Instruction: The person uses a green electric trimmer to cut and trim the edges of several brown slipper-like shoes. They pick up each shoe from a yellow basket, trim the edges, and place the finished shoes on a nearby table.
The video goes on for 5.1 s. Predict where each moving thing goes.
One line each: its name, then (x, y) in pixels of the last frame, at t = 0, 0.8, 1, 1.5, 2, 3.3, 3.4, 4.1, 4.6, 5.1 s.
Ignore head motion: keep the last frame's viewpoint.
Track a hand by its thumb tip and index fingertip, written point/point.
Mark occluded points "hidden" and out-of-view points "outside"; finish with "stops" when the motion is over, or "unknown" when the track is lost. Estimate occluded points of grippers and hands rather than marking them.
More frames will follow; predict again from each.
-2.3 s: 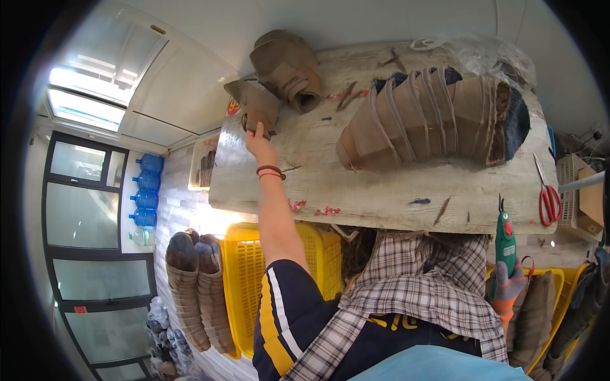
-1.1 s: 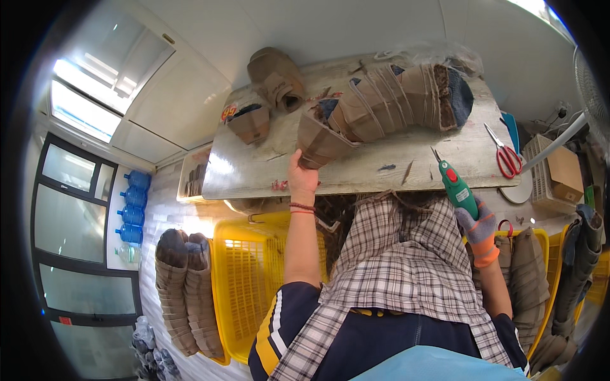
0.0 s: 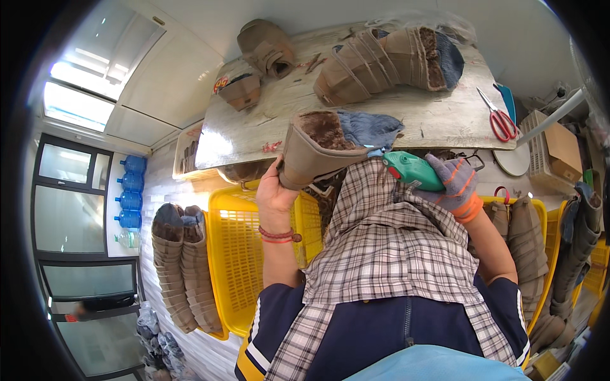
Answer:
green electric trimmer: (413, 170) (389, 175) (383, 171) (385, 149) (402, 136) (437, 163) (434, 160) (417, 148) (422, 160) (413, 162)
brown fur-lined shoe upper: (329, 146) (310, 129) (309, 127) (303, 120) (337, 127) (266, 121) stops
brown fur-lined shoe upper: (334, 86) (334, 86) (334, 86) (334, 86) (334, 86) (334, 86) (333, 84) (295, 120) (334, 126) (349, 124)
left hand: (278, 156)/(288, 145) (276, 174)/(277, 150) (288, 180)/(284, 152) (331, 172)/(328, 161) (346, 184)/(352, 175) (315, 126)/(305, 118) (334, 108)/(325, 101) (246, 123)/(258, 111) (284, 124)/(299, 114) (294, 129)/(310, 115)
right hand: (418, 190)/(431, 156) (397, 202)/(409, 159) (391, 200)/(402, 156) (387, 184)/(399, 145) (404, 166)/(414, 143) (434, 185)/(444, 167) (432, 182)/(441, 164) (421, 172)/(439, 138) (424, 182)/(440, 151) (414, 185)/(430, 152)

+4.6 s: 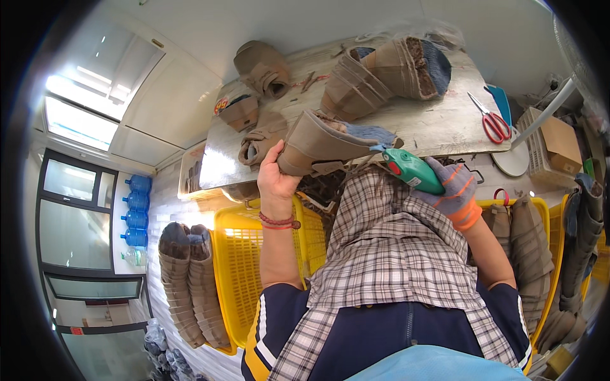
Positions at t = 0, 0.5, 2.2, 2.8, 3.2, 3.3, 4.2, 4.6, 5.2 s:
green electric trimmer: (413, 170) (403, 173) (451, 137) (457, 159) (453, 163) (453, 162) (452, 164) (451, 163) (420, 154)
brown fur-lined shoe upper: (322, 143) (336, 140) (373, 153) (300, 173) (261, 142) (263, 143) (269, 120) stops
brown fur-lined shoe upper: (344, 95) (344, 95) (344, 95) (344, 95) (344, 95) (344, 95) (344, 95) (346, 89) (280, 123)
left hand: (277, 143)/(291, 133) (286, 148)/(301, 133) (361, 196)/(356, 173) (253, 217)/(263, 199) (255, 172)/(243, 164) (257, 168)/(245, 160) (329, 116)/(329, 115) (342, 99)/(337, 92) (236, 134)/(244, 124)
right hand: (417, 192)/(430, 159) (407, 196)/(420, 161) (449, 163)/(453, 150) (456, 185)/(462, 168) (453, 186)/(458, 170) (453, 186)/(459, 170) (448, 184)/(455, 169) (448, 183)/(456, 167) (422, 178)/(439, 146)

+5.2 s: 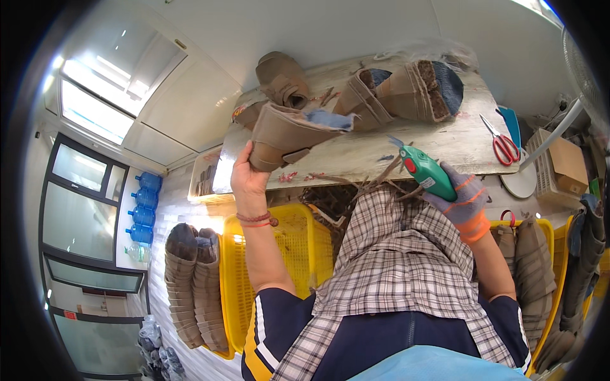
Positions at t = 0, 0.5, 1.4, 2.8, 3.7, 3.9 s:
green electric trimmer: (426, 172) (430, 178) (414, 172) (461, 162) (452, 187) (451, 185)
brown fur-lined shoe upper: (291, 134) (344, 146) (358, 131) (367, 169) (241, 133) (276, 129)
left hand: (248, 142)/(257, 134) (301, 144)/(312, 136) (333, 155)/(333, 133) (309, 191)/(322, 190) (249, 166)/(238, 160) (270, 147)/(261, 139)
right hand: (427, 197)/(445, 165) (432, 200)/(448, 169) (415, 199)/(424, 170) (457, 184)/(463, 172) (452, 206)/(458, 193) (450, 206)/(457, 192)

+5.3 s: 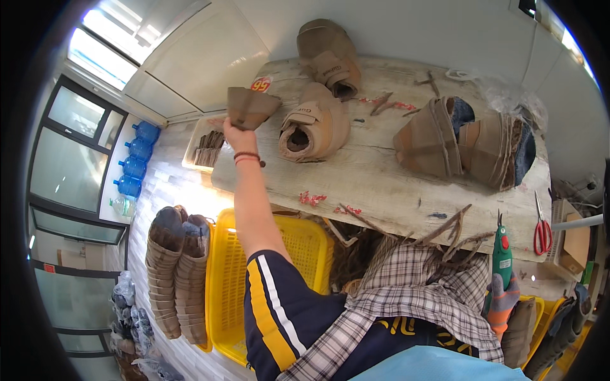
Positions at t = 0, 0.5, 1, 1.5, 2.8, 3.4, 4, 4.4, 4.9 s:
green electric trimmer: (502, 255) (484, 252) (492, 251) (499, 249) (477, 255) (485, 259) (488, 267) stops
brown fur-lined shoe upper: (251, 108) (326, 221) (477, 225) (479, 235) (297, 149) (306, 109) (307, 100) (309, 105) (313, 111)
left hand: (237, 116)/(238, 110) (307, 243)/(291, 220) (431, 259)/(434, 251) (431, 271)/(436, 264) (309, 189)/(297, 185) (309, 142)/(289, 134) (319, 125)/(294, 124) (297, 132)/(284, 125) (375, 138)/(374, 136)
right hand: (496, 279)/(503, 267) (476, 277)/(489, 255) (487, 274)/(489, 257) (497, 268)/(492, 258) (473, 275)/(480, 263) (479, 278)/(485, 268) (481, 286)/(488, 275) (479, 289)/(486, 276) (479, 284)/(487, 271)

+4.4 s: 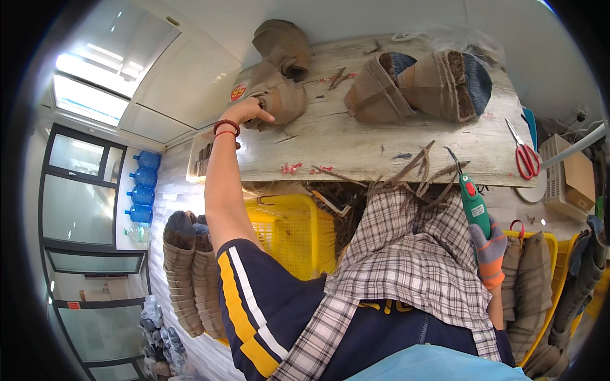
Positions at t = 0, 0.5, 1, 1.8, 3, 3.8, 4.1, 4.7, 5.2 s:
green electric trimmer: (475, 207) (473, 201) (470, 191) (447, 197) (438, 183) (455, 163) (472, 171) (460, 191) (455, 193)
brown fur-lined shoe upper: (371, 92) (371, 92) (342, 107) (357, 152) (382, 137) (391, 129) (380, 151) (317, 161) (240, 121)
left hand: (271, 119)/(261, 118) (341, 110)/(341, 109) (315, 114)/(314, 105) (305, 158)/(315, 151) (362, 180)/(359, 154) (387, 196)/(391, 188) (327, 179)/(336, 163) (260, 203)/(273, 202) (253, 157)/(243, 153)
right hand: (471, 228)/(478, 215) (469, 222)/(476, 208) (468, 213)/(476, 198) (449, 218)/(468, 190) (434, 212)/(450, 180) (453, 188)/(460, 171) (466, 195)/(474, 181) (458, 211)/(467, 193) (455, 215)/(463, 198)

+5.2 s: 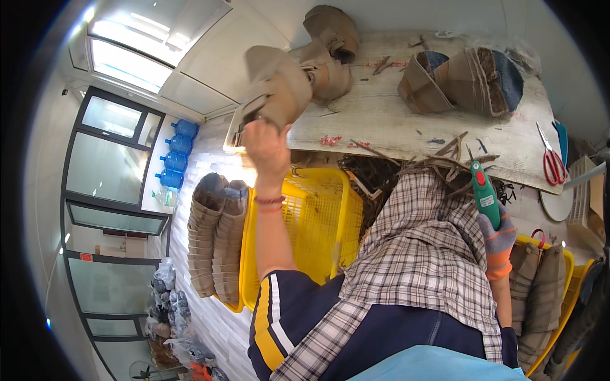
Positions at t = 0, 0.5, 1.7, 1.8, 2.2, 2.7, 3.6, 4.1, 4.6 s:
green electric trimmer: (485, 194) (492, 202) (508, 181) (501, 177) (472, 189) (477, 190) (468, 174) (479, 164) (493, 152)
brown fur-lined shoe upper: (278, 90) (317, 71) stops
brown fur-lined shoe upper: (422, 84) (422, 84) (388, 90) (371, 99) (385, 133) (407, 139) (424, 115) (424, 105) (445, 134)
left hand: (288, 126)/(278, 121) (313, 73)/(289, 51) (348, 88)/(354, 82) (331, 95)/(338, 89) (334, 127)/(340, 121) (359, 128)/(367, 124) (392, 146)/(396, 121) (422, 163)/(426, 149) (422, 184)/(429, 168)
right hand: (481, 217)/(493, 201) (486, 222)/(498, 208) (499, 204)/(512, 187) (493, 202)/(508, 183) (471, 210)/(495, 181) (475, 214)/(498, 185) (462, 203)/(479, 173) (472, 189)/(489, 167) (488, 177)/(496, 165)

